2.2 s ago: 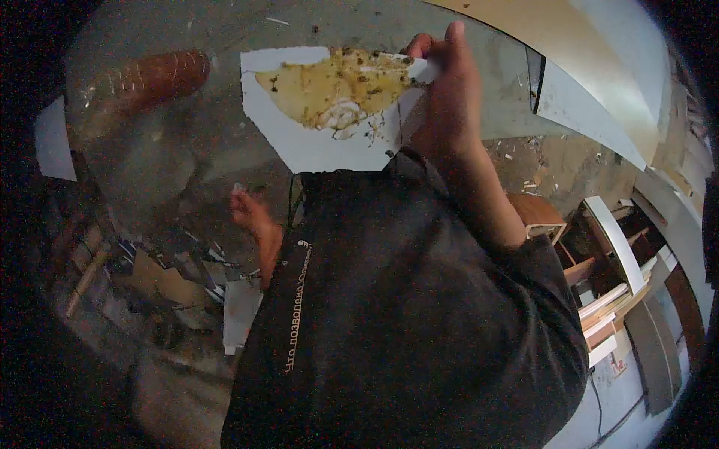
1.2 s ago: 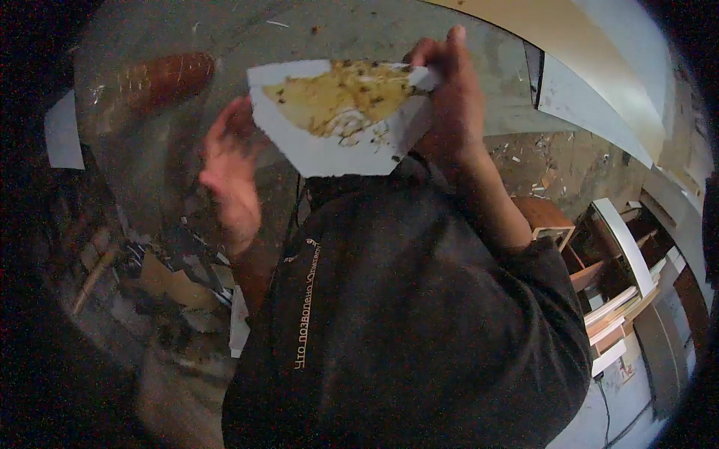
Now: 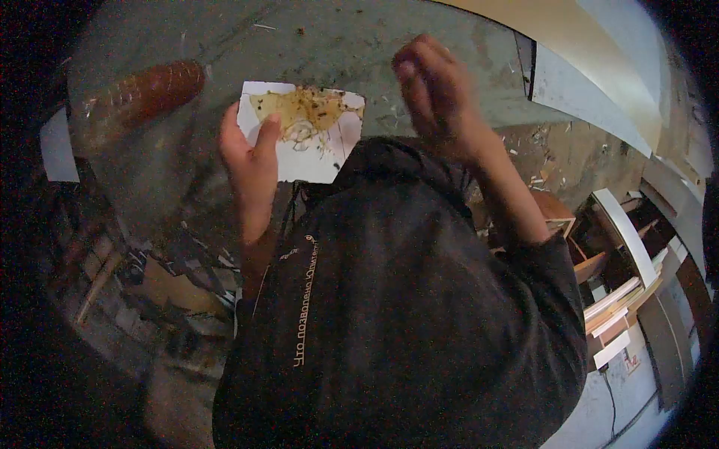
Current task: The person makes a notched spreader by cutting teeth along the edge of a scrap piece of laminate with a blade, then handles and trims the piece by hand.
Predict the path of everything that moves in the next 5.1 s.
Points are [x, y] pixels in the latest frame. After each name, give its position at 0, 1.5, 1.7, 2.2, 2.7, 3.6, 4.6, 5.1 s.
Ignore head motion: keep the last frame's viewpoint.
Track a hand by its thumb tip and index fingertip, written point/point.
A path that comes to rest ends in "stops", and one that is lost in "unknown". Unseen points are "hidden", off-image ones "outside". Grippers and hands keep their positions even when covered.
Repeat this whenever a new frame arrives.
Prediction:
white laminate scrap with yellow glue stain: [303, 128] [317, 97] [312, 100] [304, 95] [307, 91] [309, 85] [315, 78] [321, 76]
black snap-off cutter blade: hidden [364, 102] [360, 100] [356, 95] [344, 83] [355, 87] [347, 64] [403, 66]
left hand: [269, 113]/[252, 100] [309, 89]/[281, 68] [318, 110]/[280, 78] [324, 118]/[280, 84] [326, 118]/[283, 84] [328, 110]/[287, 75] [334, 100]/[299, 68] [337, 77]/[304, 56]
right hand: [393, 66]/[403, 69] [365, 115]/[371, 109] [362, 112]/[371, 106] [360, 102]/[367, 101] [344, 93]/[352, 89] [360, 94]/[381, 94] [355, 70]/[363, 67] [393, 63]/[411, 65]

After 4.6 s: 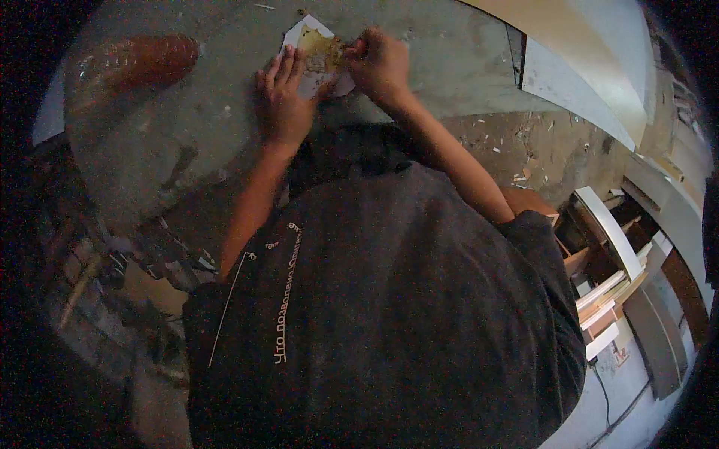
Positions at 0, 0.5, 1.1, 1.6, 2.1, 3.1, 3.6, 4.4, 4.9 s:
white laminate scrap with yellow glue stain: [315, 58] [320, 54] [335, 68] [326, 63] [315, 58] [319, 53] [333, 58] [311, 62] [311, 62]
black snap-off cutter blade: [347, 46] [403, 48] [419, 48] [432, 49] [432, 49] [432, 49] [432, 49] [424, 47] [419, 46]
left hand: [331, 81]/[299, 49] [338, 57]/[306, 36] [346, 50]/[346, 44] [328, 31]/[325, 33] [281, 26]/[278, 34] [335, 54]/[324, 33] [331, 47]/[335, 34] [269, 50]/[268, 52] [233, 116]/[230, 113]
right hand: [355, 52]/[362, 50] [393, 46]/[410, 49] [413, 46]/[421, 35] [346, 72]/[361, 53] [353, 55]/[342, 42] [342, 42]/[335, 27] [353, 26]/[354, 14] [398, 47]/[405, 31] [424, 55]/[433, 45]

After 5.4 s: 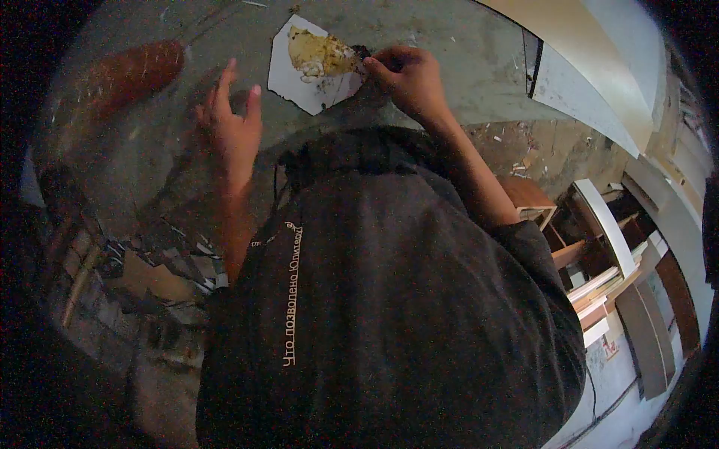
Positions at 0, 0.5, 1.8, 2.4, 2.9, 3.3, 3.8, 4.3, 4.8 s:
white laminate scrap with yellow glue stain: [313, 63] [317, 60] [313, 57] [312, 55] [318, 58] [323, 61] [334, 61] stops
black snap-off cutter blade: [364, 53] [360, 58] [350, 44] [337, 30] [316, 18] [412, 23] [426, 33] [434, 39] [434, 39]
left hand: [259, 87]/[229, 58] [338, 86]/[267, 50] [338, 85]/[270, 48] [340, 83]/[273, 47] unknown
right hand: [368, 62]/[375, 65] [366, 62]/[371, 67] [351, 52]/[357, 57] [343, 44]/[350, 40] [321, 36]/[331, 16] [408, 26]/[411, 25] [418, 39]/[440, 20] [353, 66]/[363, 35] [351, 68]/[362, 40]

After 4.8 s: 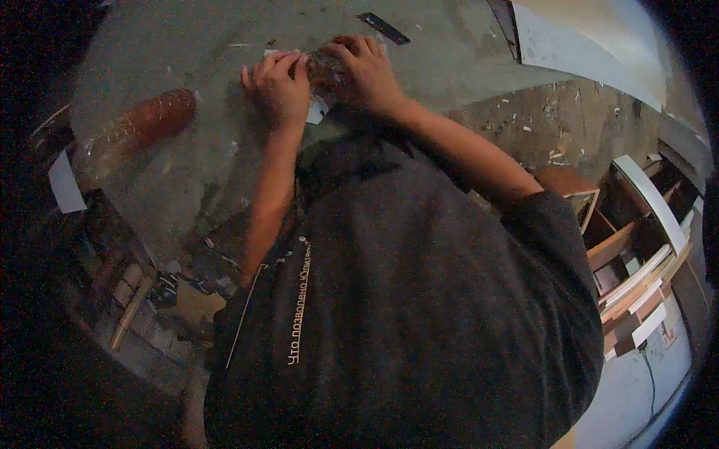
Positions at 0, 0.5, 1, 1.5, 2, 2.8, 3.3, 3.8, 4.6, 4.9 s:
white laminate scrap with yellow glue stain: [318, 79] [323, 77] [316, 74] [312, 60] [315, 40] [324, 35] [331, 38] [315, 45] [311, 37] [313, 37]
left hand: [303, 58]/[298, 57] [298, 58]/[297, 54] [291, 54]/[297, 48] [288, 31]/[284, 23] [339, 42]/[302, 3] [320, 14]/outside [328, 10]/[321, 11] [306, 18]/[303, 17] [277, 6]/[275, 10] [287, 13]/[277, 8]
right hand: [328, 77]/[327, 48] [327, 81]/[328, 50] [320, 65]/[310, 45] [322, 42]/[308, 28] [327, 20]/[312, 6] [328, 6]/outside [336, 3]/outside [333, 43]/[317, 18] [344, 21]/[330, 12] [338, 21]/[324, 9]

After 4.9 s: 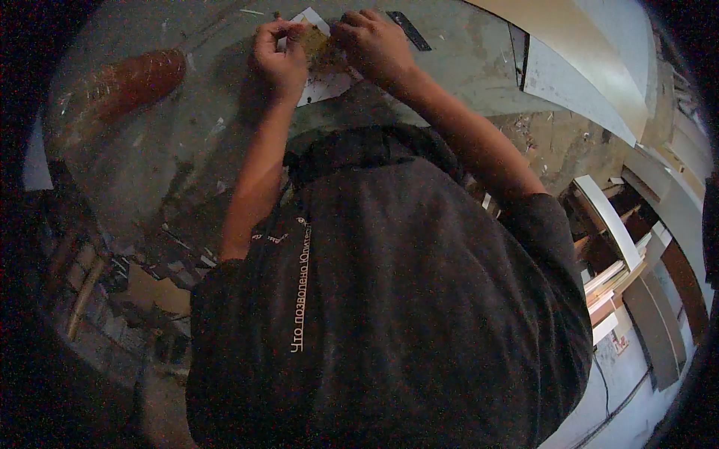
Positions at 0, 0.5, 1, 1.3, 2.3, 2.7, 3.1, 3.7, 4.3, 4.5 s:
left hand: [300, 30]/[292, 24] [320, 17]/[307, 13] [296, 22]/[288, 21] [304, 23]/[295, 24] [298, 24]/[297, 28] [296, 19]/[294, 13] [296, 17]/[286, 7] [346, 50]/[335, 37] [331, 34]/[329, 31] [327, 41]/[328, 36]
right hand: [345, 45]/[334, 31] [344, 34]/[348, 20] [331, 45]/[346, 34] [331, 46]/[346, 33] [348, 48]/[344, 38] [335, 38]/[334, 22] [341, 37]/[340, 21] [372, 58]/[383, 55] [408, 37]/[419, 38] [385, 52]/[395, 46]

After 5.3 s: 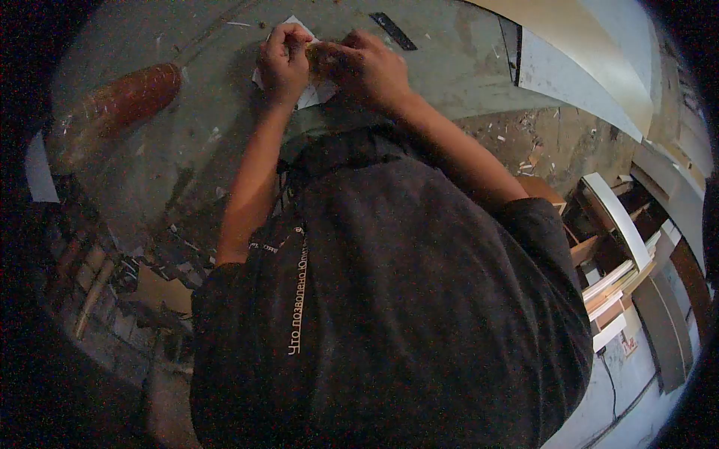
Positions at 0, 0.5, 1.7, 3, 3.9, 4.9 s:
white laminate scrap with yellow glue stain: [311, 65] [306, 65] [303, 60] [300, 53] [291, 65] [288, 64]
left hand: [304, 29]/[303, 35] [288, 27]/[279, 24] [295, 30]/[298, 20] [254, 26]/[249, 24] [283, 74]/[253, 54] [275, 75]/[252, 59]
right hand: [333, 70]/[324, 48] [336, 64]/[325, 48] [332, 52]/[326, 35] [336, 32]/[332, 16] [290, 32]/[284, 14] [298, 39]/[292, 23]

